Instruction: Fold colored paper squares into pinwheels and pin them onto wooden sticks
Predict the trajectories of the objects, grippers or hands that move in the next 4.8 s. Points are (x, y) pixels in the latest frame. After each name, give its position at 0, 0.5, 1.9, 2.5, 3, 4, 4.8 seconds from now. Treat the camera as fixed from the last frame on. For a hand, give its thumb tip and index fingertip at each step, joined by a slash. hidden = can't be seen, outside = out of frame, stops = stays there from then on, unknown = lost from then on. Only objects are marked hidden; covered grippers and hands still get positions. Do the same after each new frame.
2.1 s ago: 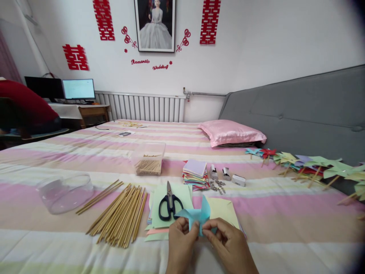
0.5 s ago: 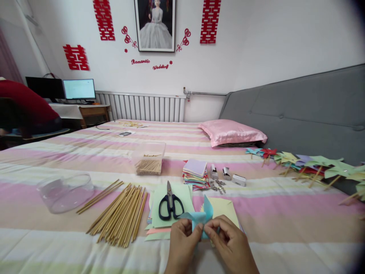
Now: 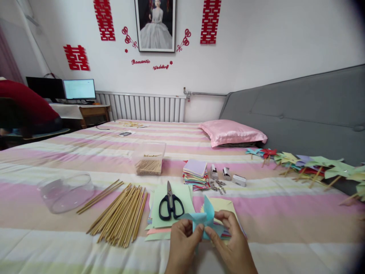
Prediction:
light blue paper pinwheel: (204, 218) (205, 220) (205, 221) (208, 225) (210, 227) (211, 223) (213, 224)
wooden stick: hidden hidden hidden hidden hidden (143, 210) (151, 198)
left hand: (205, 224)/(201, 232) (206, 226)/(204, 232) (206, 225)/(205, 235) (210, 232)/(208, 235) (210, 234)/(209, 234) (145, 211)/(143, 218) (150, 203)/(150, 202)
right hand: (209, 224)/(214, 217) (207, 226)/(205, 223) (207, 223)/(206, 230) (207, 231)/(203, 228) (209, 231)/(207, 232) (213, 226)/(211, 225) (214, 227)/(212, 227)

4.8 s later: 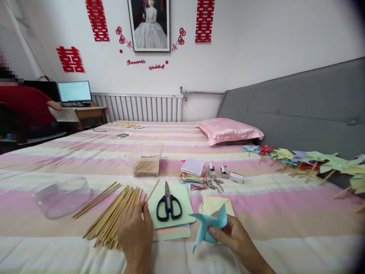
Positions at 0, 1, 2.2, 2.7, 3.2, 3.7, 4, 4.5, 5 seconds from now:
light blue paper pinwheel: (209, 224) (227, 216) (209, 244) (210, 249) (206, 249) stops
wooden stick: (147, 199) (196, 227) (187, 223) (196, 233) (198, 237) stops
left hand: (146, 205)/(146, 204) (198, 230)/(200, 231) (188, 222)/(188, 228) (196, 234)/(194, 246) (197, 237)/(193, 249) (197, 236)/(193, 250) (196, 238)/(192, 251) (199, 237)/(194, 249) (197, 244)/(194, 250)
right hand: (210, 227)/(209, 227) (228, 216)/(225, 210) (213, 238)/(212, 240) (214, 241)/(210, 242) (212, 242)/(210, 242) (215, 243)/(212, 243) (214, 244)/(212, 243) stops

